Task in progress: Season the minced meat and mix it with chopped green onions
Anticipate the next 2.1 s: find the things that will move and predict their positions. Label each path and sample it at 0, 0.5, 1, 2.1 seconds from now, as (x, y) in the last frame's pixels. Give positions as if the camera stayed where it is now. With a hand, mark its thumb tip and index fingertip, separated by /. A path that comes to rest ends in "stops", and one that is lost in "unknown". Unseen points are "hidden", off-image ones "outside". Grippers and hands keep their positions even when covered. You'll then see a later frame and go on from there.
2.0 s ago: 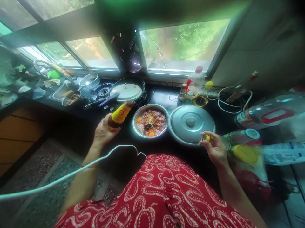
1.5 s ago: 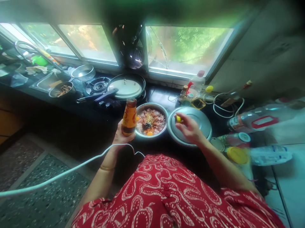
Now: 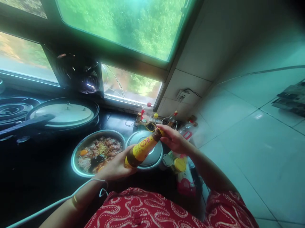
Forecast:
sauce bottle with yellow label: (142, 149) (148, 150) (148, 150) (179, 110)
small yellow bottle cap: (162, 132) (167, 134) (165, 134) (192, 99)
left hand: (134, 170)/(139, 146) (137, 172)/(144, 149) (139, 169)/(145, 148) (155, 120)/(149, 108)
right hand: (162, 140)/(155, 127) (168, 142)/(158, 132) (164, 142)/(155, 131) (186, 103)/(187, 98)

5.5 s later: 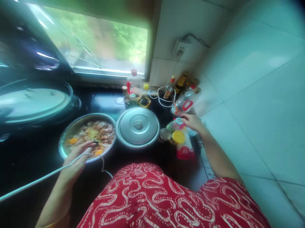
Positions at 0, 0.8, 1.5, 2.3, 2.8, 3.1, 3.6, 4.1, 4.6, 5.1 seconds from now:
slim seasoning bottle with orange top: (126, 97) (125, 101) (27, 156) (43, 178) (46, 160) (49, 153) (52, 149) stops
left hand: (92, 147)/(93, 142) (75, 166)/(81, 158) unknown
right hand: (181, 119)/(179, 117) (121, 94)/(123, 91) outside (5, 161)/(7, 171) (124, 130)/(120, 133) (136, 131)/(132, 133) (139, 130)/(135, 132) (141, 129)/(137, 131) (143, 130)/(138, 132) (143, 131)/(139, 132)

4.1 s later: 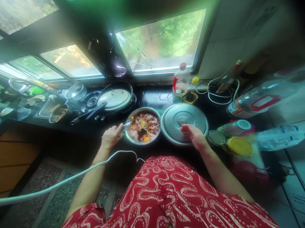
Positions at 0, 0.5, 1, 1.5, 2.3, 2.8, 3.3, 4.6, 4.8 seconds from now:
right hand: (188, 125)/(182, 126) (189, 126)/(184, 127) (190, 127)/(185, 128) (192, 128)/(186, 129) (193, 128)/(186, 129) (193, 128)/(186, 129) stops

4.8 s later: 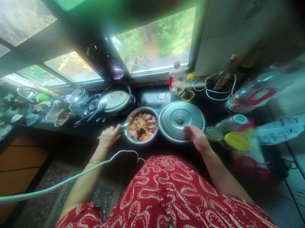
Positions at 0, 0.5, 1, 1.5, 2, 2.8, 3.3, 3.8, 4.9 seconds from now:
slim seasoning bottle with orange top: (121, 128) (121, 128) (121, 128) (121, 128) (120, 129) (118, 134) (113, 137) (154, 137) (227, 77)
left hand: (119, 134)/(119, 125) (119, 134)/(119, 125) (119, 134)/(119, 125) (118, 134)/(118, 125) (118, 135)/(118, 126) (116, 140)/(115, 131) (114, 143)/(111, 133) (159, 143)/(161, 130) (185, 97)/(182, 92)

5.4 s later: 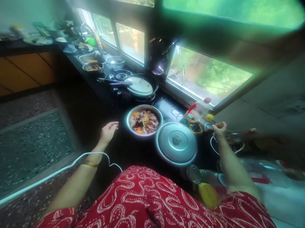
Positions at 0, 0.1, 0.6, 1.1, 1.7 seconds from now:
slim seasoning bottle with orange top: (210, 127) (210, 130) (188, 126) (188, 126) hidden
steel bowl of minced meat and eggs: (144, 121) (144, 121) (141, 120) (132, 125) (130, 129)
left hand: (117, 124)/(118, 123) (117, 126)/(118, 124) (131, 121)/(129, 121) (123, 117)/(123, 117) (118, 116)/(119, 119)
right hand: (212, 124)/(221, 122) (212, 125)/(221, 123) (166, 129)/(169, 127) (145, 131)/(149, 127) (148, 127)/(148, 127)

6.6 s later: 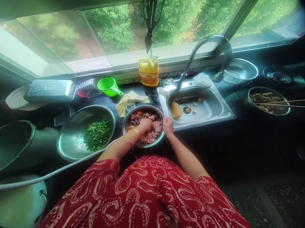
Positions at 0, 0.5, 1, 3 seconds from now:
left hand: (150, 128)/(149, 124) (145, 141)/(149, 125) (148, 124)/(149, 124) unknown

